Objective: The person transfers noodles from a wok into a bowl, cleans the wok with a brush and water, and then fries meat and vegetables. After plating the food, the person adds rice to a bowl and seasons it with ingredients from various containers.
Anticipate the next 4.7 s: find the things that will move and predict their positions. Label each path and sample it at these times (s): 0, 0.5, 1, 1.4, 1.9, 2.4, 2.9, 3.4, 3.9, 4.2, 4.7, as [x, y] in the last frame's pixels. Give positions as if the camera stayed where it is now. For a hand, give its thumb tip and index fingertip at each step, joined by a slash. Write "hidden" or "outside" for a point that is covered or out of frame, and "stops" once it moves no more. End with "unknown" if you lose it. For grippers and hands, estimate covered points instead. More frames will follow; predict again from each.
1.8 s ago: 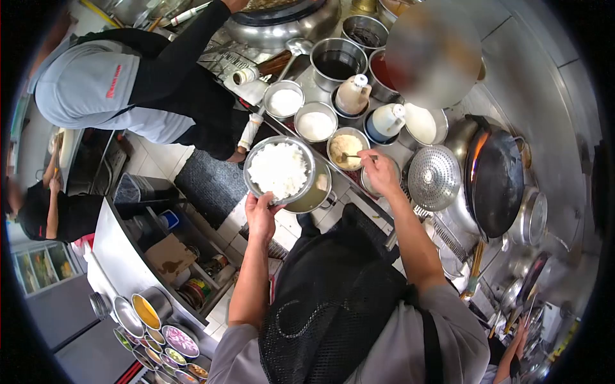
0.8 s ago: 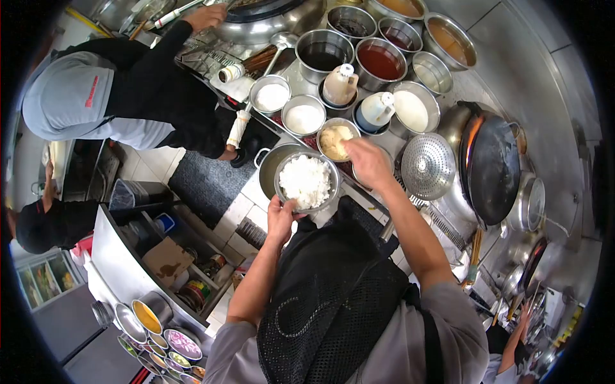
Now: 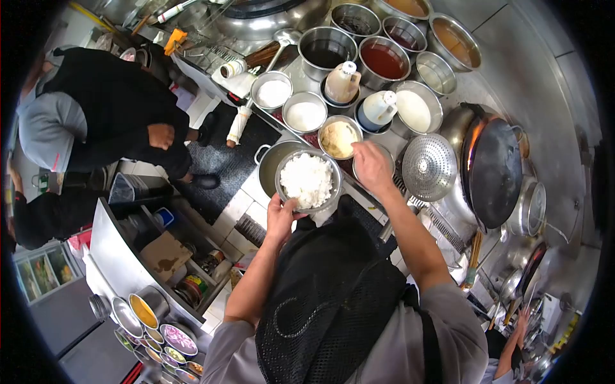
long metal seasoning spoon: hidden [343, 147] [344, 146] [344, 145] [352, 139] [354, 149] [342, 142] [345, 144] [345, 146] [358, 134] [362, 142]
right hand: [357, 147]/[355, 144] [356, 146]/[354, 143] [354, 151]/[351, 150] [354, 146]/[351, 143] [360, 142]/[358, 138] [363, 148]/[360, 147] [356, 141]/[352, 138] [358, 150]/[355, 147] [355, 147]/[354, 143] [364, 141]/[363, 137] [370, 143]/[367, 139]

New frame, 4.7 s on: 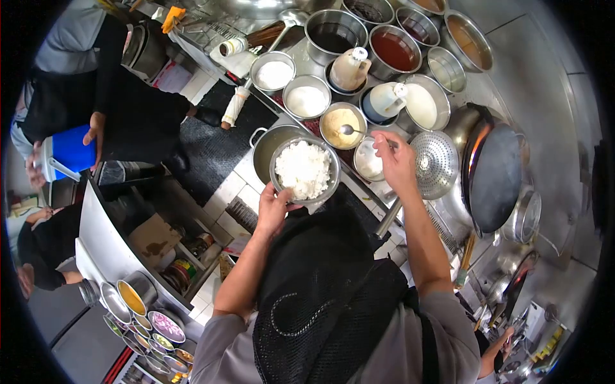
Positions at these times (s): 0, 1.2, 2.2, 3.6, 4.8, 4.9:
metal bowl of white rice: [304, 170] [290, 167] [307, 145] [286, 155] [287, 151] [287, 150]
long metal seasoning spoon: [367, 134] [382, 138] [386, 122] [383, 135] [388, 131] [388, 131]
left hand: [289, 188]/[290, 178] [278, 188]/[279, 176] [288, 167]/[289, 154] [272, 178]/[272, 167] [273, 174]/[274, 164] [273, 173]/[273, 163]
right hand: [376, 136]/[373, 131] [401, 135]/[393, 133] [408, 122]/[399, 120] [395, 130]/[388, 130] [403, 127]/[396, 127] [404, 127]/[397, 127]

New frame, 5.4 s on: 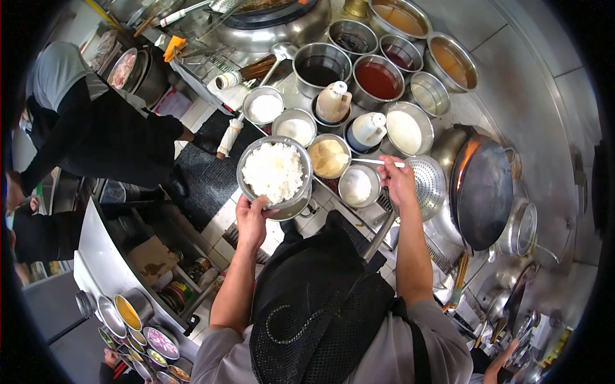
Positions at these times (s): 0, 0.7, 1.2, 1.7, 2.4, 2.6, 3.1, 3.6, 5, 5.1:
metal bowl of white rice: [274, 172] [274, 171] [243, 181] [226, 174] [224, 161] [222, 153] [230, 134] [224, 169] [224, 159] [224, 155]
long metal seasoning spoon: [372, 161] [357, 179] [286, 108] [289, 110] [300, 111] [303, 114] [301, 105] [279, 107] [305, 114] [306, 113]
left hand: [262, 195]/[263, 184] [260, 192]/[260, 180] [233, 203]/[233, 192] [217, 195]/[218, 186] [215, 181]/[216, 173] [214, 173]/[214, 164] [219, 154]/[220, 145] [216, 188]/[216, 179] [216, 180]/[216, 171] [216, 177]/[216, 167]
right hand: [387, 156]/[381, 156] [361, 176]/[354, 169] [297, 99]/[295, 101] [296, 103]/[294, 103] [314, 106]/[309, 106] [315, 109]/[311, 108] [316, 100]/[312, 100] [287, 99]/[285, 102] [317, 108]/[313, 109] [317, 108]/[313, 109]

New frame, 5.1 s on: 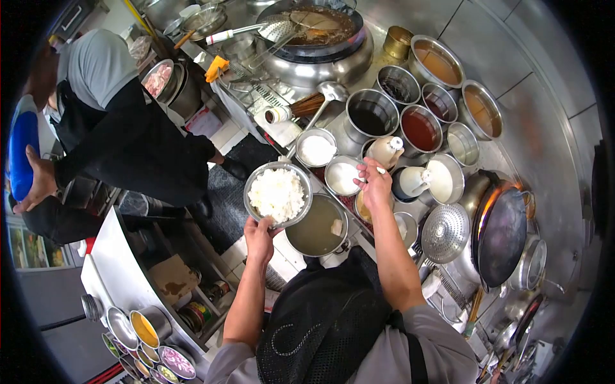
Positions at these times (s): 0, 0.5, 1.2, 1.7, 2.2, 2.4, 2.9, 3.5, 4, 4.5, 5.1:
metal bowl of white rice: [278, 194] [282, 173] [278, 200] [268, 233] [282, 296] [276, 318] [265, 338] [283, 353] [283, 350] [296, 331] [293, 383]
plastic jug of dark sauce: [411, 180] [411, 180] [411, 180] [411, 180] [428, 188] [483, 227] [352, 358] [332, 371] [333, 378] [376, 369] [412, 174]
left hand: [269, 215]/[267, 204] [272, 192]/[273, 183] [268, 223]/[264, 212] [263, 259]/[257, 247] [285, 319]/[274, 309] [282, 335]/[272, 326] [271, 343]/[263, 337] [288, 354]/[284, 349] [289, 352]/[282, 346] [296, 340]/[289, 330] outside
right hand: [371, 158]/[365, 157] [376, 155]/[367, 152] [321, 163]/[325, 155] [403, 191]/[438, 177] [413, 188]/[442, 167] [465, 227]/[499, 194] [353, 354]/[338, 321] [324, 370]/[313, 344] [325, 371]/[311, 347] [376, 343]/[379, 309] [397, 152]/[411, 135]

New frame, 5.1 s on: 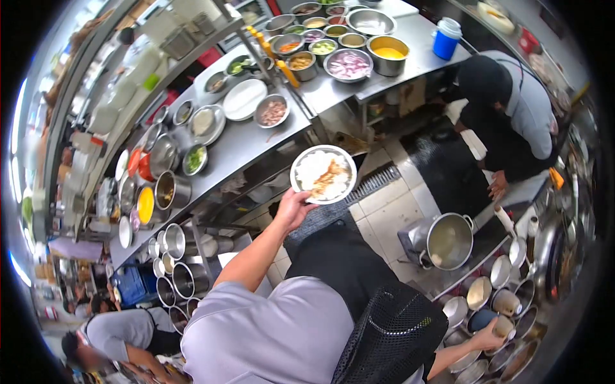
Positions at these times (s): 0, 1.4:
metal bowl of white rice: [323, 175] [225, 134]
plastic jug of dark sauce: [491, 324] [466, 328]
left hand: [308, 189]/[309, 180] [273, 171]/[274, 174]
right hand: [497, 316]/[503, 328] [333, 285]/[338, 285]

